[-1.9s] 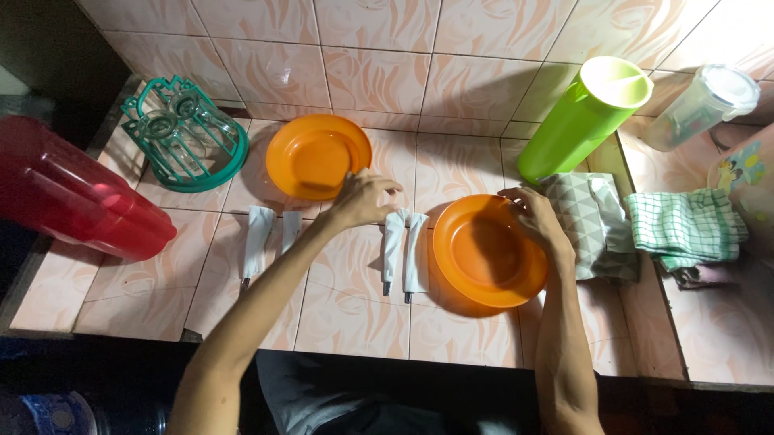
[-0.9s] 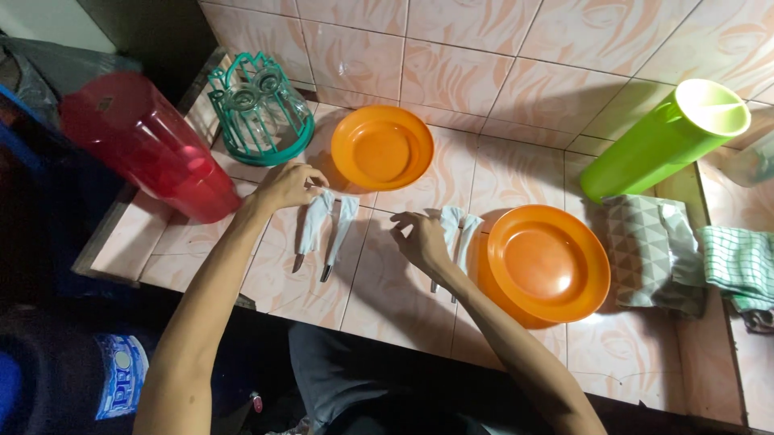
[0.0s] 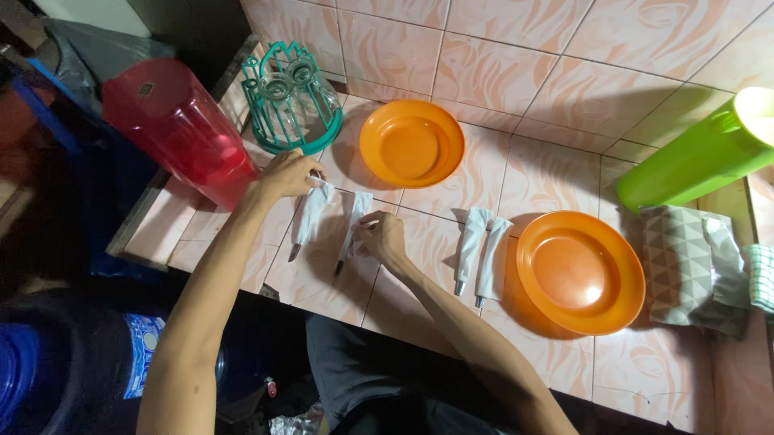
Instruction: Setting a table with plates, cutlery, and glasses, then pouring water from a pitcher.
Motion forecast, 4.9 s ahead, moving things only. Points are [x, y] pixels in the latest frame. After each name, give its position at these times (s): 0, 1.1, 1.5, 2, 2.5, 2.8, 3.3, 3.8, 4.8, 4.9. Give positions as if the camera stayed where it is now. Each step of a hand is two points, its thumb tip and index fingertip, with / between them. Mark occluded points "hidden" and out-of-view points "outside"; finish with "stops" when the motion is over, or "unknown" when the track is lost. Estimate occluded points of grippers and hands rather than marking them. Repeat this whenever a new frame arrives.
orange plastic plate: [411, 144] [423, 153] [424, 179] [427, 202] [425, 222] [423, 228] [425, 244] stops
clear footed glass mug: [314, 89] [314, 89] [314, 89] [314, 89] [314, 89] [314, 89] [314, 89] [314, 89] [328, 84] [331, 83]
left hand: [318, 187]/[323, 179] [376, 157]/[366, 132] [380, 175]/[381, 144] [386, 172]/[382, 164] [380, 192]/[379, 182] [378, 199]/[388, 180] [373, 177]/[373, 166] [312, 89]/[307, 78] [325, 80]/[311, 48] [325, 80]/[312, 49]
right hand: [356, 226]/[360, 225] [469, 174]/[480, 158] [473, 195]/[478, 178] [480, 213]/[476, 185] [479, 226]/[476, 200] [476, 232]/[474, 200] [469, 208]/[473, 183] [394, 131]/[391, 122] [347, 111]/[341, 99] [350, 112]/[342, 98]

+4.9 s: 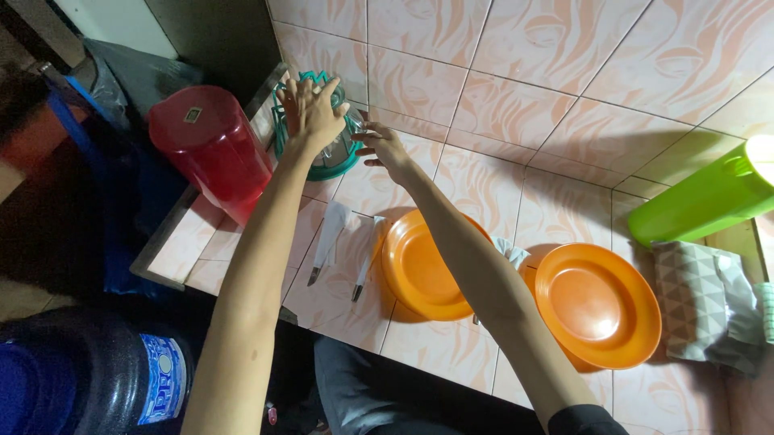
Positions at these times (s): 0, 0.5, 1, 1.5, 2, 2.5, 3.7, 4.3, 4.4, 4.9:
clear footed glass mug: [347, 110] [346, 100] [356, 94] [457, 131] [529, 177] [548, 210] [573, 232] stops
left hand: [345, 108]/[334, 79] [347, 95]/[337, 66] [358, 101]/[347, 66] [445, 155]/[432, 122] [520, 200]/[510, 154] [539, 226]/[535, 187] [557, 253]/[557, 209] [560, 252]/[557, 207] stops
right hand: [366, 138]/[359, 125] [370, 127]/[362, 115] [385, 109]/[372, 112] [483, 135]/[483, 127] [553, 186]/[560, 167] [574, 219]/[574, 207] [592, 246]/[598, 235] [617, 249]/[616, 228] [623, 246]/[624, 229] [770, 232]/[751, 237]

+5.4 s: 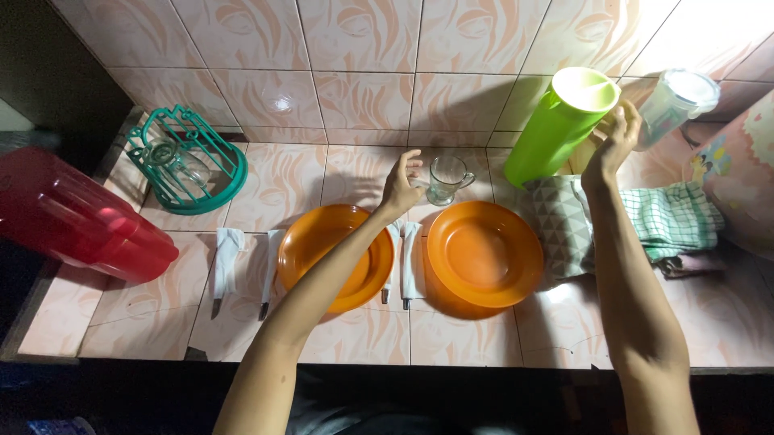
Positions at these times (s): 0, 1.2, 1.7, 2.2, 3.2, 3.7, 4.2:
lime green lidded pitcher: [560, 127] [556, 124] [546, 125] [527, 125] [516, 123] [514, 125] [511, 130]
left hand: [425, 189]/[419, 152] [434, 199]/[420, 152] [435, 196]/[418, 151] [409, 185]/[393, 141] [327, 167]/[308, 135] [308, 174]/[288, 147] [300, 181]/[283, 157]
right hand: [622, 109]/[625, 100] [609, 89]/[609, 70] [593, 94]/[594, 70] [571, 92]/[569, 70] [550, 97]/[550, 74] [547, 102]/[546, 78] [544, 106]/[544, 82]

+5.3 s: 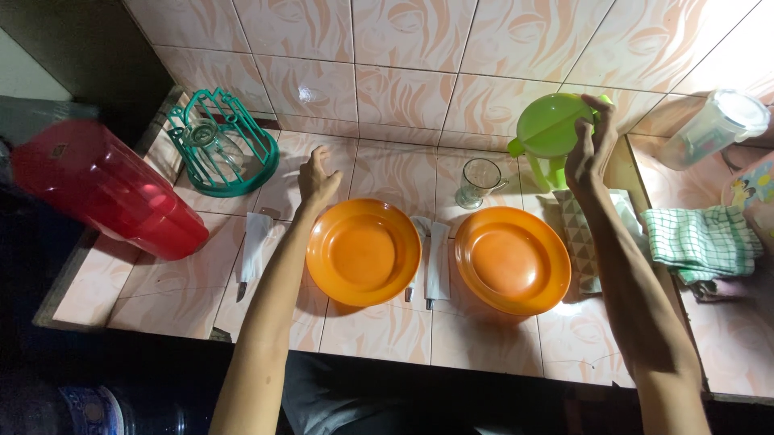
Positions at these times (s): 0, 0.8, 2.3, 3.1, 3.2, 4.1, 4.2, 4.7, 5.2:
lime green lidded pitcher: [550, 138] [546, 143] [537, 145] [551, 145] [555, 145] [579, 144] [578, 146] [588, 143] [605, 142]
left hand: [339, 172]/[325, 146] [510, 116]/[515, 104] [519, 122]/[524, 107] [541, 109]/[543, 97] [543, 109]/[548, 97] [543, 159]/[563, 126] [550, 165]/[561, 134] [583, 156]/[574, 126] [596, 159]/[584, 124]
right hand: [582, 123]/[585, 98] [577, 130]/[579, 106] [570, 131]/[571, 108] [596, 124]/[598, 102] [602, 121]/[603, 100] [646, 110]/[643, 95] [646, 112]/[644, 97] [662, 108]/[656, 95] [681, 106]/[676, 98]

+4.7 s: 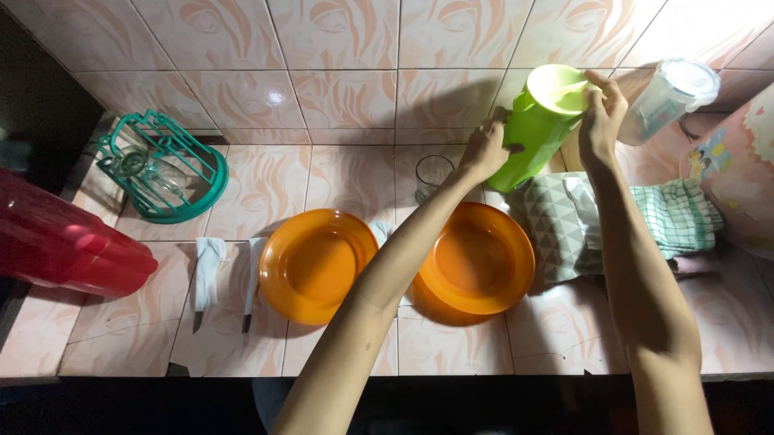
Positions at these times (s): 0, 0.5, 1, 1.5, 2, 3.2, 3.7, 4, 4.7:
clear footed glass mug: [154, 175] [154, 175] [154, 175] [154, 175] [154, 175] [146, 171] [149, 168] [147, 165] [140, 138]
lime green lidded pitcher: [536, 128] [555, 123] [562, 117] [520, 134] stops
left hand: [523, 146]/[510, 115] [541, 145]/[523, 111] [537, 140]/[527, 101] [508, 133]/[499, 100] [278, 110]/[266, 90] [138, 170]/[85, 144] [128, 176]/[86, 148] [126, 171]/[86, 145] [121, 146]/[67, 106]
right hand: [592, 87]/[585, 74] [612, 82]/[607, 74] [617, 69]/[614, 67] [622, 71]/[620, 69] [523, 61]/[517, 32] [170, 215]/[153, 194] [173, 217]/[154, 193] [162, 214]/[150, 190] [179, 191]/[170, 170]

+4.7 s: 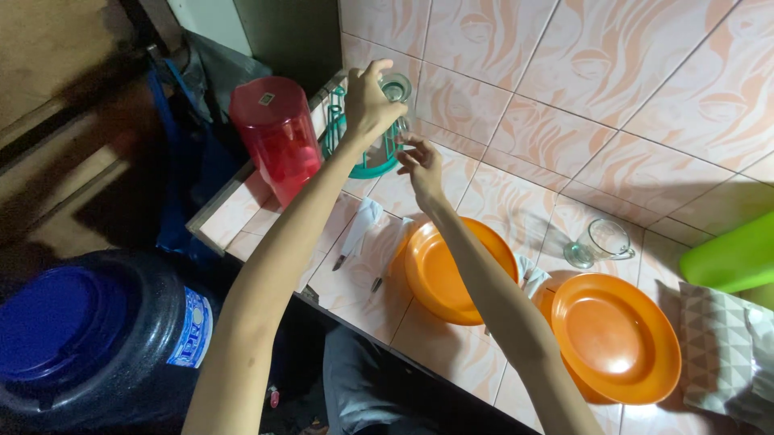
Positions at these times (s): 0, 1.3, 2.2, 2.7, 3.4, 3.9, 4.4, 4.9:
clear footed glass mug: [395, 103] [527, 185] [520, 214] [517, 216] [516, 214] [510, 213] stops
left hand: [397, 104]/[386, 61] [507, 168]/[509, 178] [499, 205]/[509, 197] [488, 204]/[504, 198] [487, 204]/[501, 199] [487, 202]/[497, 197] [509, 230]/[514, 189] [505, 230]/[507, 190]
right hand: [402, 154]/[405, 136] [534, 204]/[557, 167] [519, 224]/[546, 182] [515, 227]/[541, 184] [515, 226]/[541, 186] [570, 219]/[614, 181] [603, 276]/[627, 232] [593, 272]/[615, 235]

